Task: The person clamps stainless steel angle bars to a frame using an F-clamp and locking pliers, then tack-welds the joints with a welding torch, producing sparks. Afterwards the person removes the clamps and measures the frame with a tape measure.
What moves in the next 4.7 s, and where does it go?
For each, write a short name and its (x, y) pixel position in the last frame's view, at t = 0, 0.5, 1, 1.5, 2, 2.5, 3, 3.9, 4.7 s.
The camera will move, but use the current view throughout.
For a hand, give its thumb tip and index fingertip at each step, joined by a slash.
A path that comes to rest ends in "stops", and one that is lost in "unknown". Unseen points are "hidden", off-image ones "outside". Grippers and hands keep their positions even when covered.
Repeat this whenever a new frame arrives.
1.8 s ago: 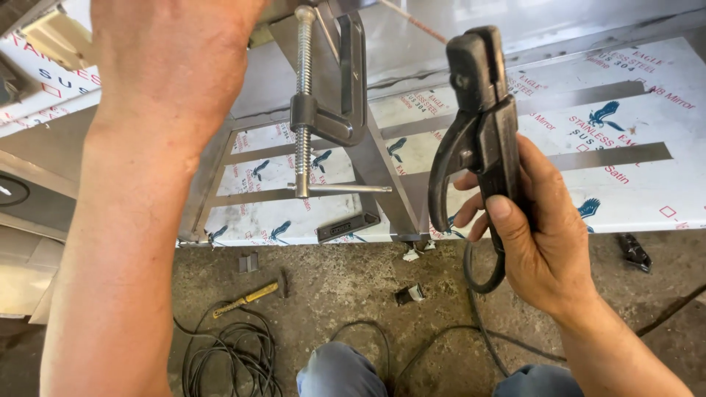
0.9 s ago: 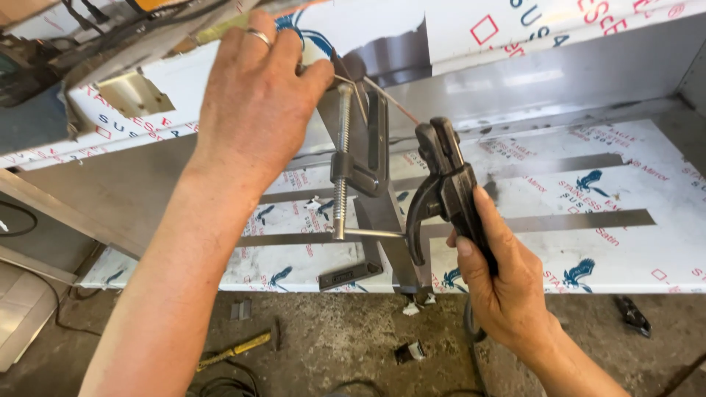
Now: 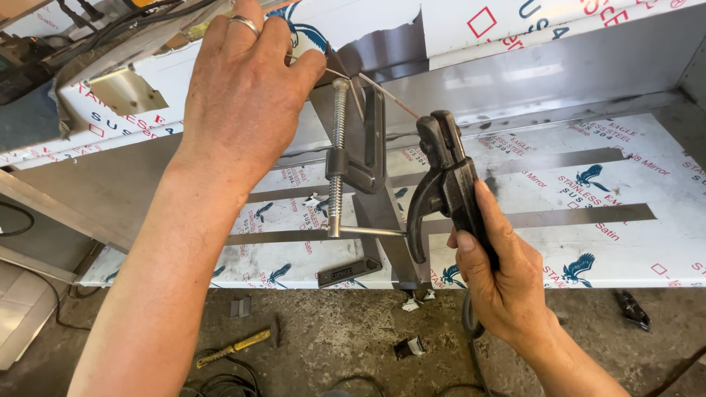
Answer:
black welding electrode holder: (452, 190) (448, 189) (452, 186) (455, 183) (455, 182) (521, 191) (487, 184) (509, 216) outside
C-clamp: (355, 165) (355, 165) (355, 165) (355, 165) (355, 165) (355, 165) (369, 163) (369, 155) (322, 240)
thin welding filler rod: (335, 73) (336, 73) (338, 71) (339, 71) (340, 71) (335, 63) (345, 70) (333, 173) (487, 373)
left hand: (287, 72)/(301, 68) (285, 71)/(298, 69) (282, 69)/(298, 66) (282, 75)/(297, 69) (279, 75)/(297, 70) (278, 72)/(298, 67) (286, 73)/(308, 70) (356, 154)/(344, 165) (473, 388)/(463, 391)
right hand: (462, 237)/(481, 184) (459, 237)/(478, 183) (464, 236)/(481, 182) (468, 233)/(484, 179) (469, 233)/(484, 177) (440, 239)/(450, 225) (409, 231)/(415, 227) (427, 247)/(442, 247) outside

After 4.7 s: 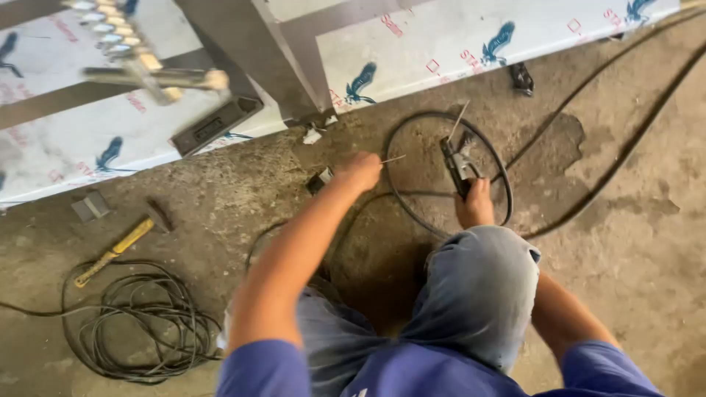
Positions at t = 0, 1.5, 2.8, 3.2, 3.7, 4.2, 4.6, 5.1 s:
black welding electrode holder: (461, 171) hidden (266, 158) stops
C-clamp: (127, 44) outside outside outside outside outside outside outside
thin welding filler rod: (392, 159) (222, 149) stops
stainless steel channel post: (265, 55) outside outside outside outside outside outside outside
left hand: (378, 171)/(370, 176) outside outside outside outside outside outside outside
right hand: (455, 193)/(468, 181) outside unknown

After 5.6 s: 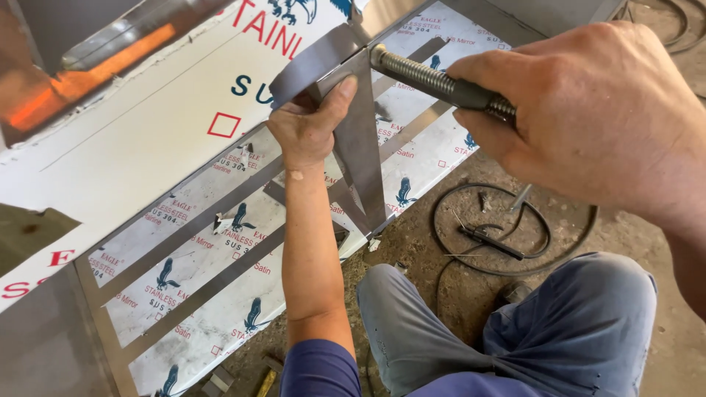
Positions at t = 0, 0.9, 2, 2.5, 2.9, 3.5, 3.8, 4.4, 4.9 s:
C-clamp: (452, 88) (454, 126) (454, 144) (465, 142) (480, 123) (423, 112) (426, 107) (414, 110) (409, 114)
stainless steel channel post: (356, 143) (378, 132) (362, 135) (362, 135) (362, 135) (372, 126) (375, 123) (370, 124) (366, 127)
left hand: (345, 83)/(336, 76) (398, 142)/(402, 154) (425, 81)/(440, 112) (448, 85)/(466, 110) (374, 137)/(371, 159) (349, 80)/(331, 61) (350, 84)/(328, 65) (354, 79)/(326, 55) (356, 83)/(319, 55)
right hand: (464, 121)/(468, 84) (461, 140)/(463, 115) (603, 140)/(573, 136) (507, 121)/(477, 142) (499, 103)/(483, 117) (438, 87)/(427, 107) (443, 77)/(426, 100) (432, 79)/(421, 97) (418, 74)/(408, 94)

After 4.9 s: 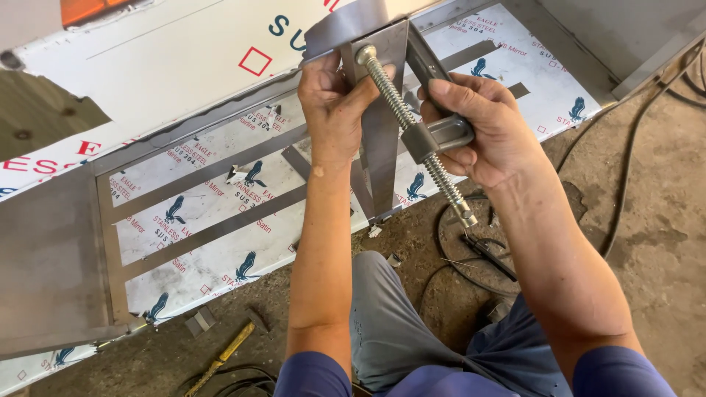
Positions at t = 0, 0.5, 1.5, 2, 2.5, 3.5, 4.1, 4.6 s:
C-clamp: (427, 121) (419, 115) (425, 113) (429, 114) (433, 113) (438, 102) (435, 96) (437, 95)
left hand: (384, 74)/(353, 35) (377, 72)/(347, 37) (394, 250)/(418, 248) (426, 239)/(479, 232) (436, 237)/(416, 199) (511, 210)/(499, 177) (469, 202)/(473, 147) (409, 166)/(431, 113)
right hand: (446, 82)/(431, 100) (438, 76)/(426, 98) (444, 73)/(433, 96) (448, 74)/(437, 97) (451, 71)/(443, 100) (454, 59)/(449, 89) (453, 55)/(447, 83) (446, 53)/(436, 69)

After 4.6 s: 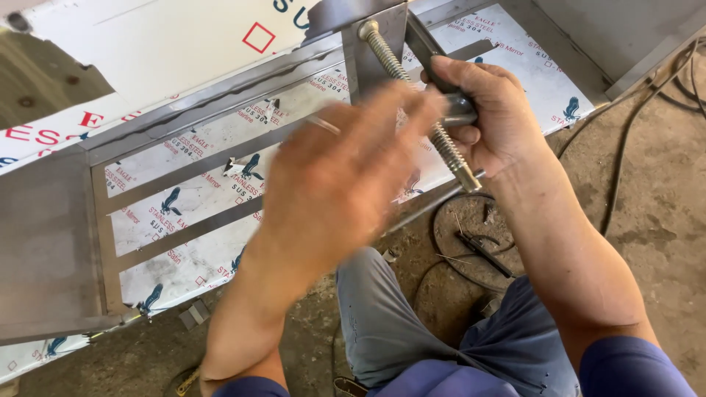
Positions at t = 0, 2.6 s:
C-clamp: (436, 101) (469, 13)
left hand: (407, 168)/(432, 116) outside
right hand: (447, 61)/(436, 76) (463, 185)/(425, 171)

